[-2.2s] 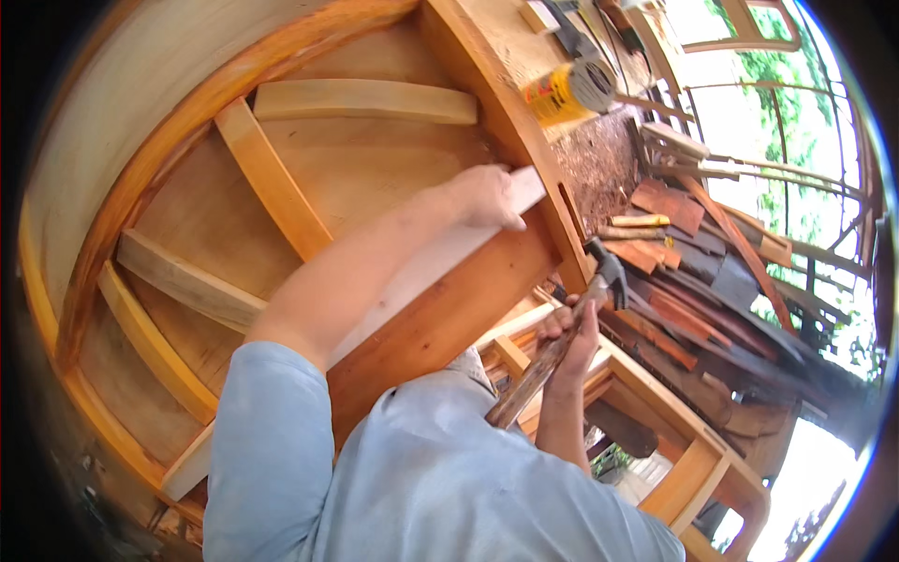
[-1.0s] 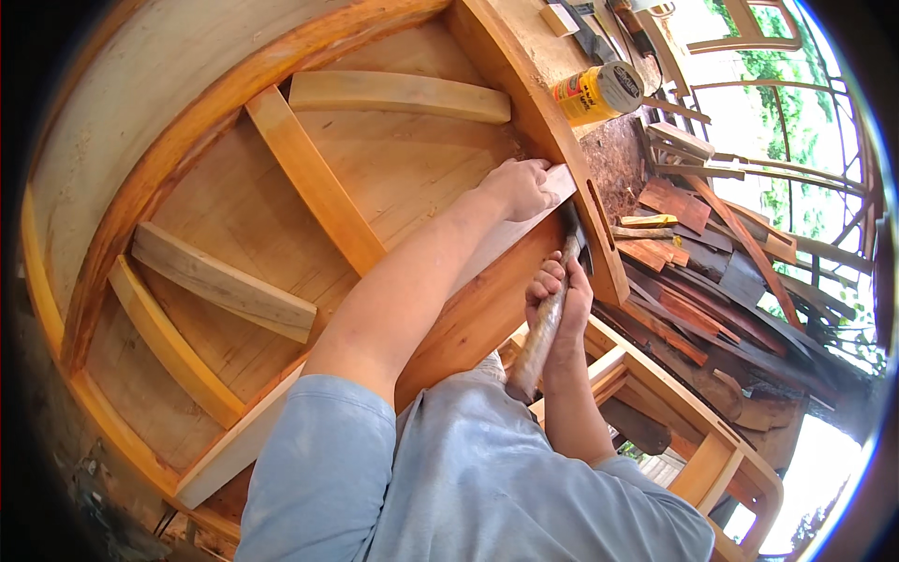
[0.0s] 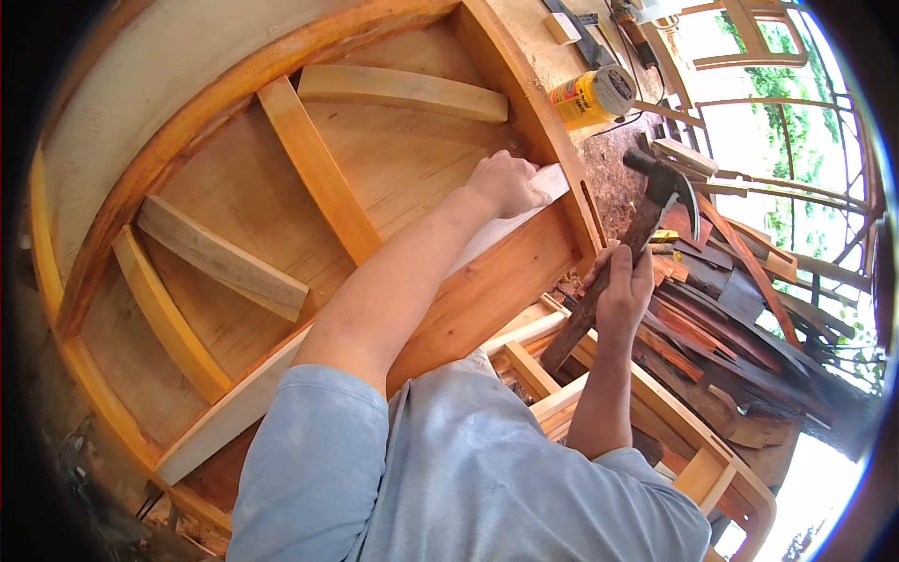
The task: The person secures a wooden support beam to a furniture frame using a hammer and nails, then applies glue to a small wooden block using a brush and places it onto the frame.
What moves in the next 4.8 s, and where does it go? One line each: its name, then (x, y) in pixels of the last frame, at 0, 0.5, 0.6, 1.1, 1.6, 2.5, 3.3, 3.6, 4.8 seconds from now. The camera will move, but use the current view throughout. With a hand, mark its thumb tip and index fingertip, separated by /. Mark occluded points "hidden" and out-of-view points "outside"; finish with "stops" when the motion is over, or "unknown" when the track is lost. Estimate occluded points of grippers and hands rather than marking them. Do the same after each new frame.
claw hammer: (639, 232) (594, 195) (600, 175) (559, 155) (309, 388) (205, 526) (207, 540) (206, 473) (208, 451)
long pale wooden beam: (288, 358) (334, 333) (340, 322) (218, 429) stops
left hand: (543, 199)/(531, 178) (542, 186)/(539, 154) (538, 184)/(536, 153) (375, 287)/(353, 291) (192, 487)/(192, 496) (162, 454)/(177, 460) (166, 460)/(178, 471) (163, 455)/(170, 454) (167, 463)/(150, 466)
right hand: (624, 242)/(613, 236) (598, 213)/(600, 195) (612, 197)/(613, 169) (553, 173)/(555, 174) (332, 413)/(315, 394) (224, 530)/(212, 511) (218, 533)/(214, 511) (218, 477)/(220, 461) (218, 464)/(231, 444)

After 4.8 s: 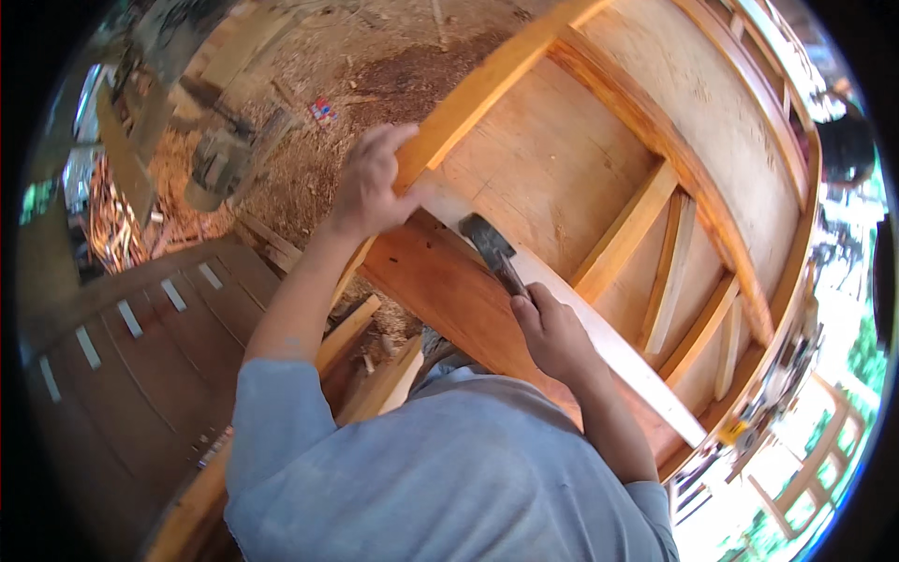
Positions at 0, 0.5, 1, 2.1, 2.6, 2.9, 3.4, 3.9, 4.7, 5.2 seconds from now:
claw hammer: (506, 270) (534, 265) (523, 188) (480, 278) (440, 254) (482, 260) (610, 433) (632, 471) (620, 519) (655, 511)
yellow glue can with brush: (733, 431) (733, 431) (733, 431) (733, 431) (733, 431) (733, 431) (733, 431) (733, 431) (735, 419) (747, 408)
left hand: (428, 180)/(409, 144) (395, 194)/(408, 187) (399, 201)/(413, 188) (422, 164)/(404, 165) (404, 142)/(402, 139) (398, 136)/(386, 131) (419, 196)/(384, 187) (580, 417)/(577, 408) (719, 411)/(731, 391) (734, 393)/(737, 378)
right hand: (518, 295)/(525, 302) (561, 299)/(566, 305) (551, 226)/(546, 196) (509, 326)/(518, 286) (473, 298)/(488, 288) (498, 305)/(503, 293) (603, 449)/(606, 443) (617, 484)/(621, 478) (614, 515)/(612, 516) (650, 509)/(646, 512)

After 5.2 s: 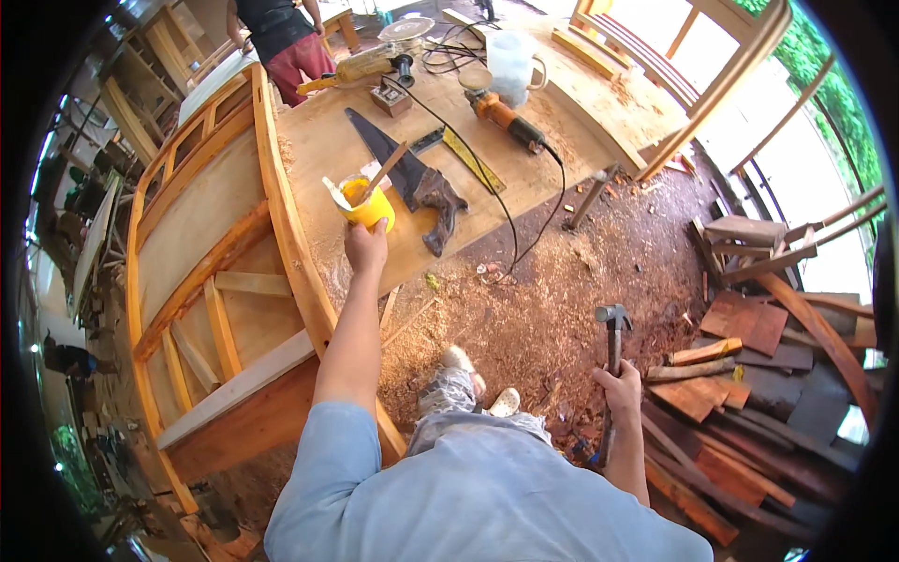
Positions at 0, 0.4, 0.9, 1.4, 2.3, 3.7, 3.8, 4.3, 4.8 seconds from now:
claw hammer: (614, 351) (623, 247) (590, 109) (547, 92) (486, 181) (451, 294) (456, 298) (427, 247) (469, 228)
yellow glue can with brush: (367, 207) (371, 167) (367, 159) stops
translucent plastic pitcher of nails: (511, 67) (511, 67) (511, 67) (511, 67) (407, 235) (377, 267) (381, 275) (360, 233) (342, 228)
metal nail: hidden hidden hidden hidden hidden hidden hidden (324, 217) (435, 331)
left hand: (385, 215)/(365, 213) (389, 182)/(369, 191) (406, 236)/(391, 249) (407, 306)/(388, 313) (282, 351)/(285, 356) (398, 269)/(396, 264) (403, 269)/(399, 262) (327, 231)/(329, 240) (432, 337)/(434, 341)
right hand: (597, 366)/(605, 371) (602, 255)/(613, 257) (572, 105)/(568, 98) (526, 73)/(524, 74) (446, 218)/(439, 209) (432, 306)/(437, 289) (435, 308)/(439, 293) (404, 266)/(410, 264) (441, 258)/(427, 250)

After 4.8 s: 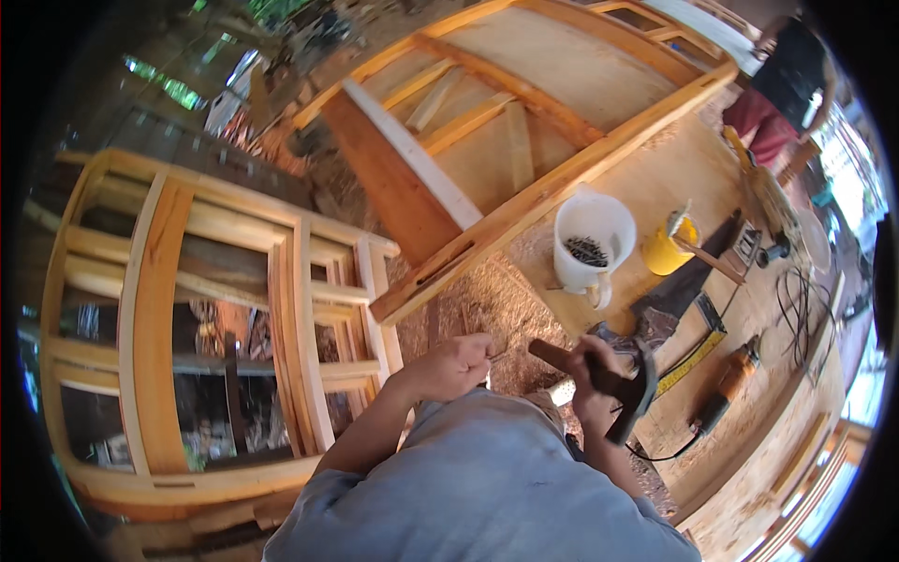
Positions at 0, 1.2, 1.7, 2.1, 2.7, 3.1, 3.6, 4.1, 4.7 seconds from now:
claw hammer: (604, 377) (389, 275) (378, 238) (398, 207) (379, 113) (371, 86) (352, 69) stops
metal nail: (496, 355) hidden (358, 199) (369, 157) (354, 108) (349, 89) (355, 83) stops
left hand: (490, 354)/(487, 355) (342, 264)/(345, 271) (359, 200)/(364, 203) (366, 153)/(371, 152) (335, 86)/(338, 85) (354, 84)/(358, 83) stops
right hand: (573, 350)/(580, 335) (372, 275)/(375, 268) (369, 234)/(376, 231) (387, 212)/(406, 196) (365, 126)/(374, 126) (358, 99)/(367, 100) (346, 79)/(355, 79) stops

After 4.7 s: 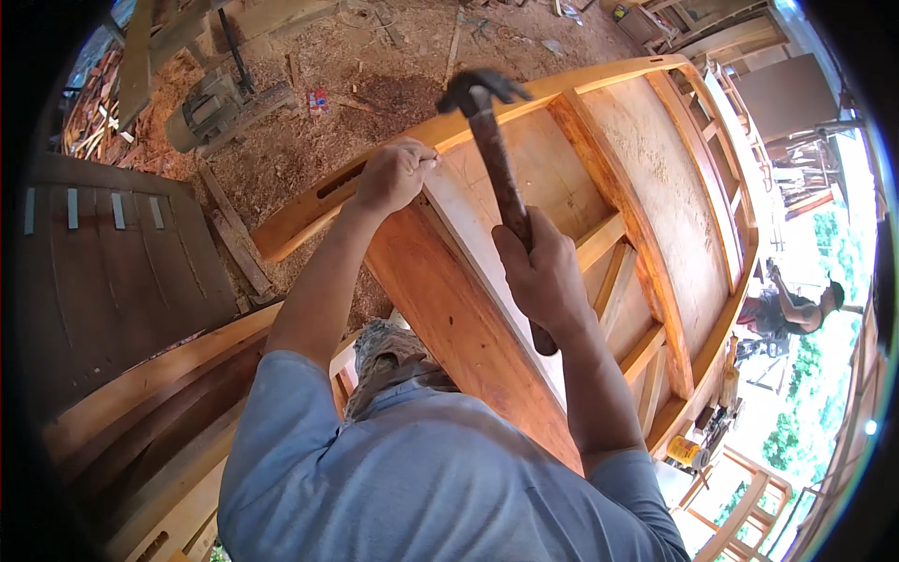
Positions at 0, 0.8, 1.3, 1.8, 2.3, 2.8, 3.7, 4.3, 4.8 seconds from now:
claw hammer: (501, 180) (543, 307) (535, 308) (550, 298) (493, 187) (492, 186) (482, 201) (531, 177) (519, 173)
left hand: (434, 156)/(433, 156) (374, 145)/(372, 144) (419, 201)/(419, 151) (439, 170)/(417, 153) (521, 226)/(511, 222) (529, 212)/(526, 219) (520, 222)/(512, 221) (527, 227)/(521, 229) (528, 221)/(519, 218)
right hand: (500, 234)/(514, 234) (526, 345)/(529, 344) (524, 347)/(525, 346) (538, 330)/(539, 326) (514, 220)/(524, 220) (517, 221)/(518, 215) (509, 235)/(517, 228) (520, 237)/(522, 237) (506, 229)/(515, 222)

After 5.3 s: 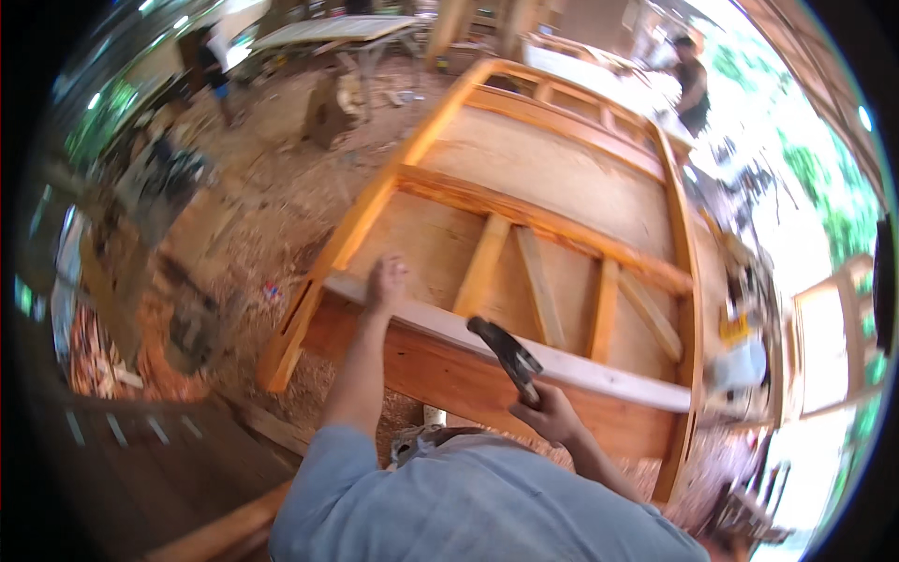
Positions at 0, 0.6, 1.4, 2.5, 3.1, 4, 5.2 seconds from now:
claw hammer: (517, 372) (613, 472) (616, 501) (703, 420) (703, 419) (700, 424) (702, 426)
left hand: (396, 265)/(395, 259) (609, 335)/(608, 336) (663, 382)/(661, 379) (676, 386)/(678, 386) (676, 386)/(677, 387) (674, 390)/(676, 389) (657, 400)/(656, 393)
right hand: (511, 403)/(525, 402) (597, 489)/(597, 497) (599, 508)/(596, 513) (694, 438)/(690, 443) stops

